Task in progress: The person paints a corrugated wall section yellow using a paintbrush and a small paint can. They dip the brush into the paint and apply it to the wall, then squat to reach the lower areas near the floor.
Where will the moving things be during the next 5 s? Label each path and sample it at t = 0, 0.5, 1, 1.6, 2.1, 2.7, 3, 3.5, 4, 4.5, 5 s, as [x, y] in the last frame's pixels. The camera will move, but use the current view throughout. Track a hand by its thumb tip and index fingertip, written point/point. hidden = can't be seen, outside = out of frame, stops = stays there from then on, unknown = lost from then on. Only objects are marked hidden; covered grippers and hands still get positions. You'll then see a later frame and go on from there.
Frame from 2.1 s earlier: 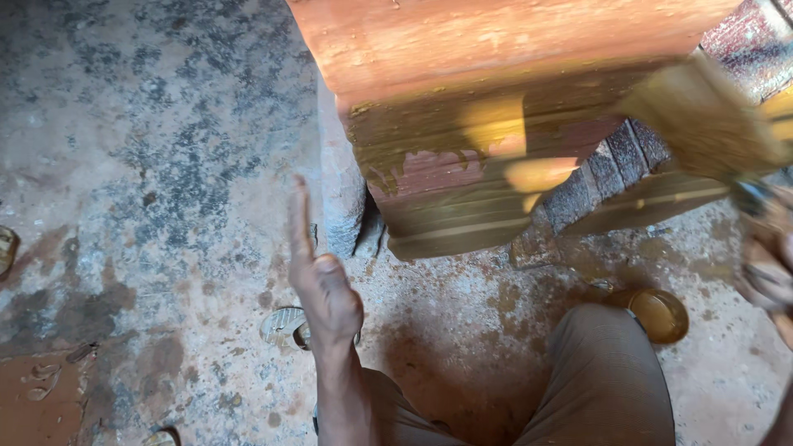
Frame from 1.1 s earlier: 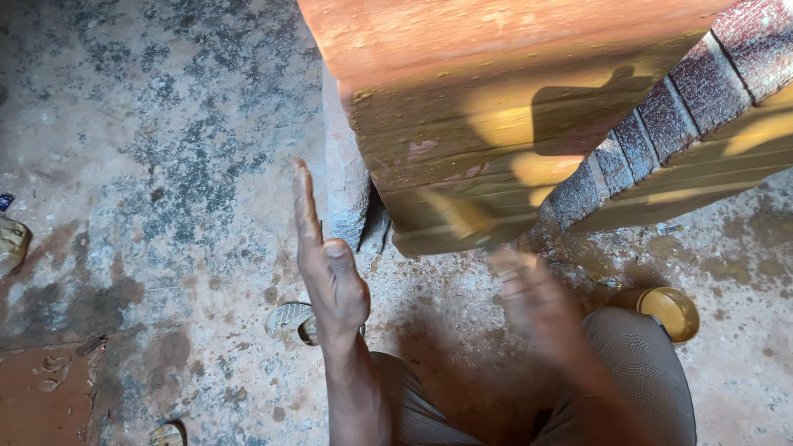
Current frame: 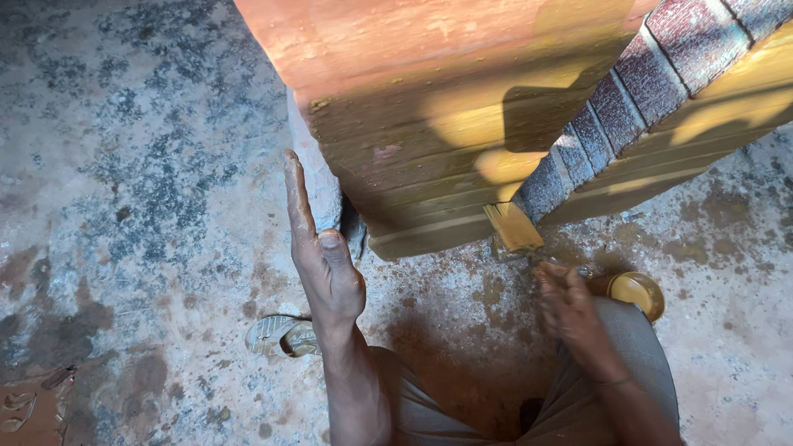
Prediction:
paintbrush: [525, 243] [768, 117] [484, 270] [694, 164] [412, 289] [602, 135] [403, 240] [558, 213] [379, 259] [619, 210] [358, 257]
right hand: [547, 284]/[540, 268] [775, 228]/[751, 182] [500, 305]/[499, 288] [685, 282]/[679, 296] [426, 320]/[419, 294] [615, 267]/[585, 207] [425, 292]/[415, 265] [585, 275]/[571, 247] [403, 327]/[402, 287] [620, 270]/[617, 250] [413, 323]/[399, 281]

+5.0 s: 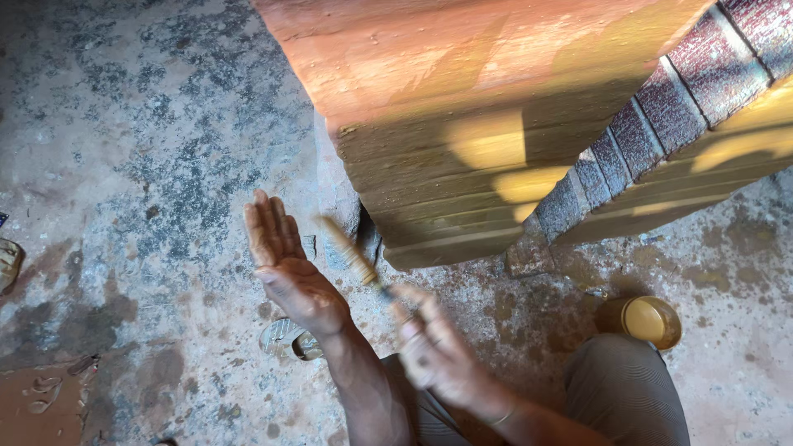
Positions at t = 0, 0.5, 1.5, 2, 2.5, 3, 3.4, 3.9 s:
paintbrush: [364, 270] [568, 223] [496, 228] [510, 254] [390, 305] [526, 265] [381, 282] [501, 260]
left hand: [266, 269]/[251, 207] [327, 242]/[339, 199] [325, 242]/[356, 212] [356, 253]/[355, 237] [426, 320]/[444, 320] [524, 307]/[522, 298] [406, 295]/[418, 301] [498, 296]/[490, 284]
right hand: [411, 335]/[401, 295] [557, 292]/[565, 265] [492, 287]/[477, 285] [527, 302]/[516, 298] [537, 265]/[540, 250] [521, 253]/[524, 250] [520, 243]/[525, 250] [517, 237]/[524, 227]

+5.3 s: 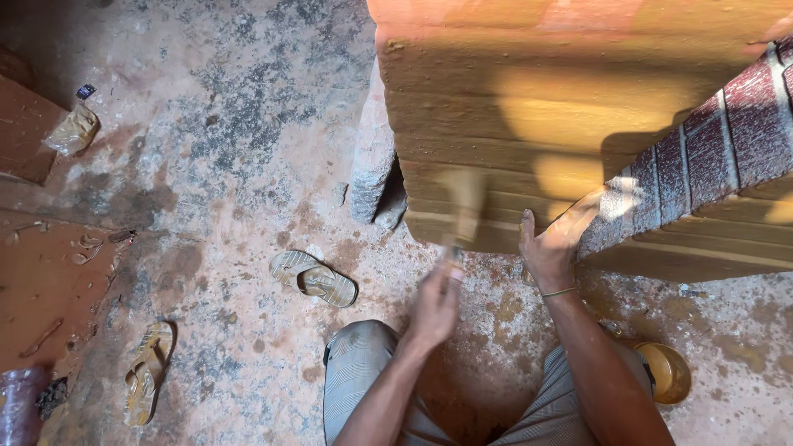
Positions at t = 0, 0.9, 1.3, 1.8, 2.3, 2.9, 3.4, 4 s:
paintbrush: [462, 229] [473, 229] [386, 218] [487, 236] [379, 215] [359, 216] [471, 233] [500, 245]
left hand: [453, 281]/[450, 257] [464, 279]/[459, 257] [398, 253]/[410, 254] [462, 278]/[465, 250] [397, 249]/[395, 236] [383, 250]/[375, 233] [454, 267]/[442, 239] [481, 286]/[481, 253]

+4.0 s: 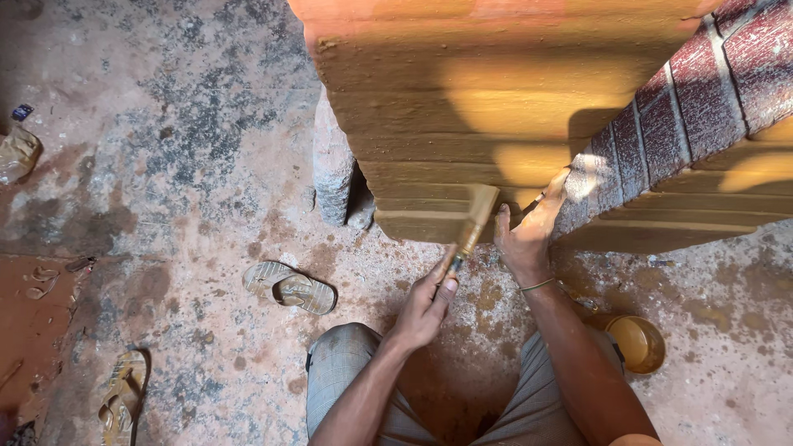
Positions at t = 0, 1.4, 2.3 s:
paintbrush: [468, 238] [394, 220] [414, 225]
left hand: [452, 282]/[450, 248] [406, 263]/[389, 236] [424, 268]/[415, 244]
right hand: [504, 207]/[559, 177] [510, 212]/[562, 176] [517, 219]/[545, 180]

